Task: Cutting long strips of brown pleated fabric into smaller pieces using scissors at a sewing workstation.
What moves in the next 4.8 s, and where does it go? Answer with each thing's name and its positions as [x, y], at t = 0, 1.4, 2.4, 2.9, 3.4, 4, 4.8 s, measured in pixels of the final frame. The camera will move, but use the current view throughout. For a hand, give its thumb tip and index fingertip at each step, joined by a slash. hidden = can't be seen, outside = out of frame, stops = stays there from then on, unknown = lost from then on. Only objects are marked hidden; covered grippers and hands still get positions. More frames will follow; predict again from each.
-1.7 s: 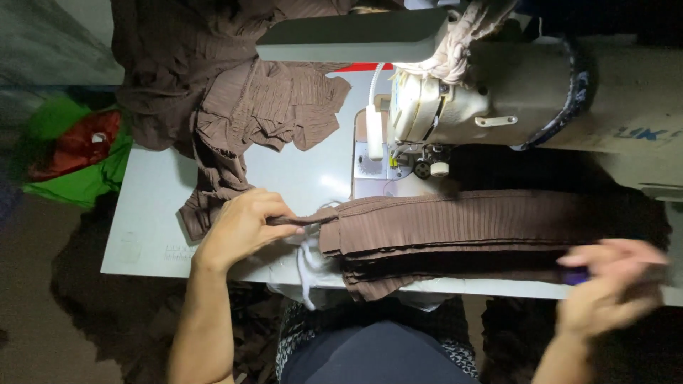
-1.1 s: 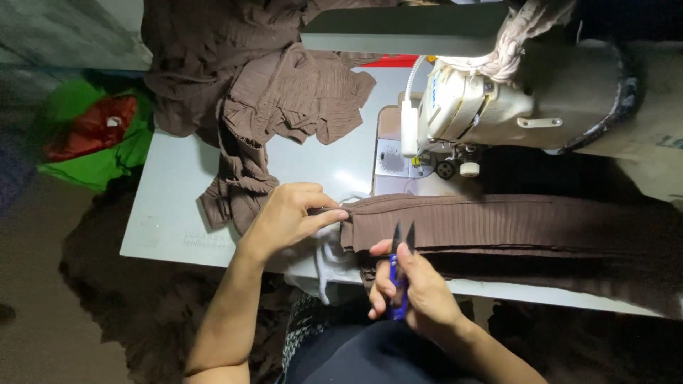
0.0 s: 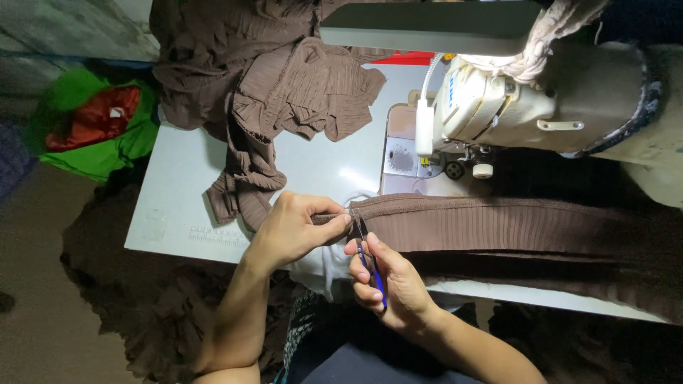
purple-handled thread snips: [370, 262] [364, 269] [673, 325] hidden hidden [366, 279] [360, 269]
brown pleated fabric strip: [254, 208] [256, 210] [456, 285] [519, 234] [510, 232] stops
brown pleated fabric strip: hidden hidden [261, 223] [288, 222] [284, 237] [277, 210] [261, 217]
left hand: [344, 219]/[347, 218] [344, 224]/[346, 228] [311, 304]/[328, 302] [332, 227]/[319, 221] [319, 224]/[314, 224] [332, 218]/[327, 220] [318, 221]/[321, 213]
right hand: [371, 234]/[348, 252] [363, 240]/[351, 264] [602, 311]/[630, 293] outside unknown

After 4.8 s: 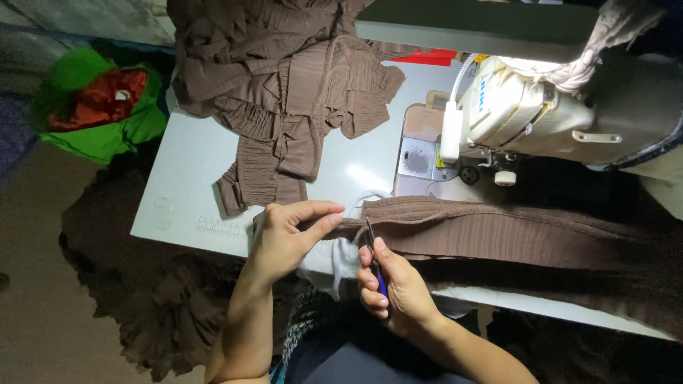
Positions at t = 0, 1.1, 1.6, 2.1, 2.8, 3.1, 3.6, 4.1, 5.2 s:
purple-handled thread snips: [377, 269] [413, 261] hidden hidden [380, 267] [388, 266] [379, 254] [400, 262] hidden
brown pleated fabric strip: [280, 211] [287, 227] [522, 323] [529, 235] stops
brown pleated fabric strip: hidden hidden [302, 219] [313, 175] [304, 197] [304, 199] [302, 203] [305, 205] [460, 277]
left hand: [339, 218]/[341, 210] [352, 265]/[356, 248] [338, 308]/[340, 301] [360, 220]/[360, 217] [346, 234]/[347, 226] [345, 235]/[347, 225] [366, 249]/[367, 236] [371, 251]/[370, 244] [221, 186]/[228, 171]
right hand: [378, 236]/[365, 260] [394, 287]/[375, 249] outside unknown

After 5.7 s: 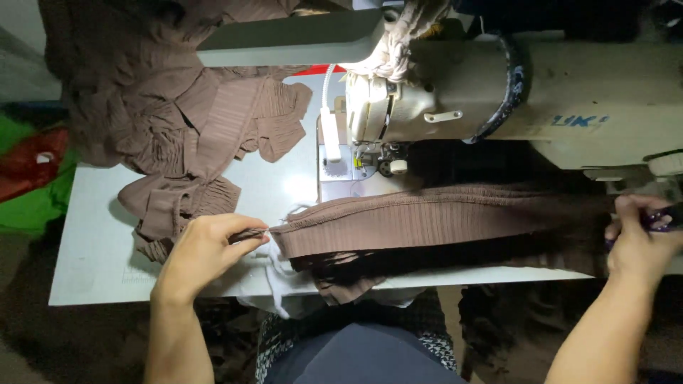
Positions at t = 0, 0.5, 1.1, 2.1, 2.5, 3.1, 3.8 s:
purple-handled thread snips: [651, 221] [507, 242] [300, 274] [591, 283] [668, 286] [495, 273] [302, 259]
brown pleated fabric strip: [197, 203] [198, 205] [192, 206] [423, 248] [466, 328] [453, 211] [453, 211]
brown pleated fabric strip: hidden hidden hidden [224, 206] [201, 256] [216, 274] [216, 276]
left hand: [263, 241]/[266, 228] [267, 238]/[276, 228] [257, 249]/[252, 238] [162, 259]/[189, 231] [226, 314]/[229, 304] [258, 230]/[226, 225] [243, 231]/[196, 245]

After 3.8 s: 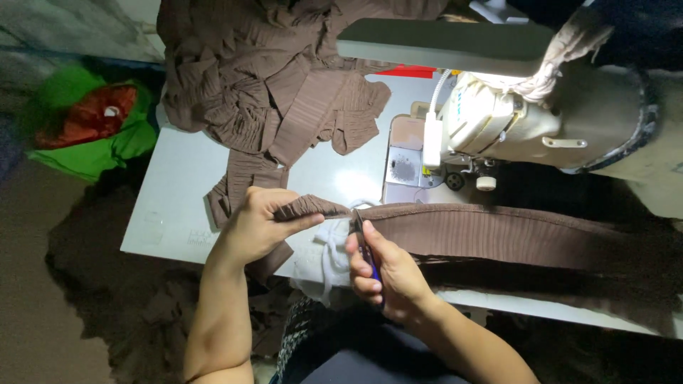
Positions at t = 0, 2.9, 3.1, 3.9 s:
purple-handled thread snips: [368, 257] hidden hidden [367, 273]
brown pleated fabric strip: [269, 256] hidden [514, 243] [514, 243]
brown pleated fabric strip: hidden [362, 196] [360, 196] [346, 198]
left hand: [321, 219]/[277, 224] [335, 218]/[339, 210] [342, 220]/[344, 215] [337, 231]/[336, 223]

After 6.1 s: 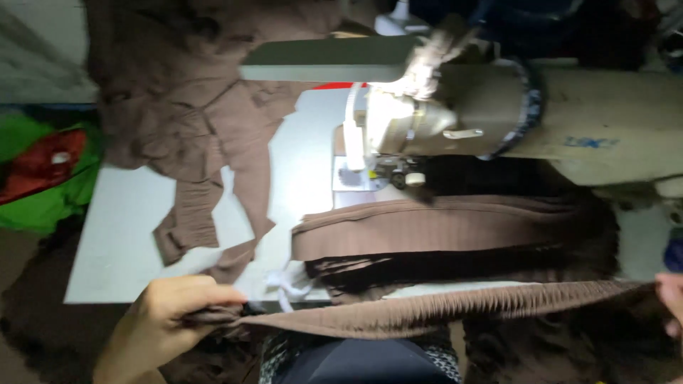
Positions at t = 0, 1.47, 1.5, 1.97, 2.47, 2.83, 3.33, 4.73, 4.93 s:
purple-handled thread snips: hidden [318, 268] [318, 265] [501, 260] [642, 255] [652, 231] hidden [660, 260] [620, 207]
brown pleated fabric strip: [448, 309] [438, 222] [438, 222] [438, 222] hidden hidden hidden hidden hidden
brown pleated fabric strip: [229, 267] [253, 249] [260, 256] [337, 252] [466, 244] [460, 228] [446, 222] [476, 230] [477, 218]
brown pleated fabric strip: hidden hidden hidden hidden [223, 254] [225, 255] [228, 264] [267, 242] [266, 242]
left hand: [225, 313]/[235, 291] [257, 243]/[254, 246] [266, 250]/[263, 248] [174, 214]/[202, 192] [236, 262]/[252, 246] [255, 230]/[254, 212] [261, 227]/[272, 210] [349, 241]/[349, 233] [350, 243]/[349, 233]

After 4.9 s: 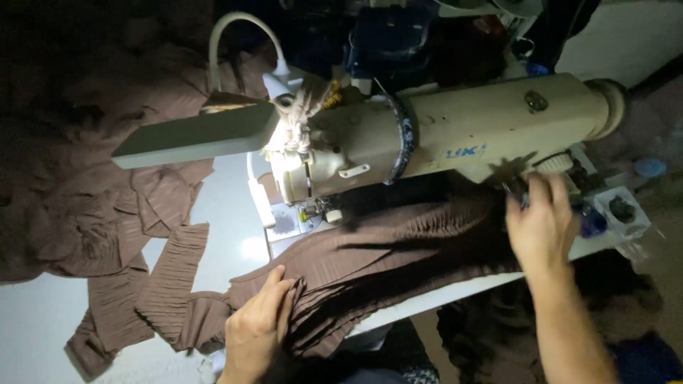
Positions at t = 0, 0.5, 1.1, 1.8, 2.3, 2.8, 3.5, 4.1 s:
purple-handled thread snips: [519, 196] [483, 234] [571, 218] [406, 345] hidden hidden [264, 313] [263, 311]
brown pleated fabric strip: [406, 237] [383, 233] [415, 243] [370, 244] [370, 244] hidden hidden hidden
brown pleated fabric strip: [203, 318] [198, 319] [197, 323] [318, 357] [349, 289] [372, 238] stops
brown pleated fabric strip: hidden hidden hidden [205, 278] [181, 352] [179, 360] [156, 292] [147, 296]
left hand: [292, 294]/[289, 284] [287, 297]/[287, 284] [289, 302]/[290, 290] outside/[310, 359] [196, 330]/[215, 322] [226, 276]/[228, 268] [222, 301]/[218, 292] [220, 313]/[216, 301]
right hand: [509, 193]/[521, 183] [477, 230]/[472, 217] [540, 214]/[533, 209] [364, 344]/[361, 335] unknown

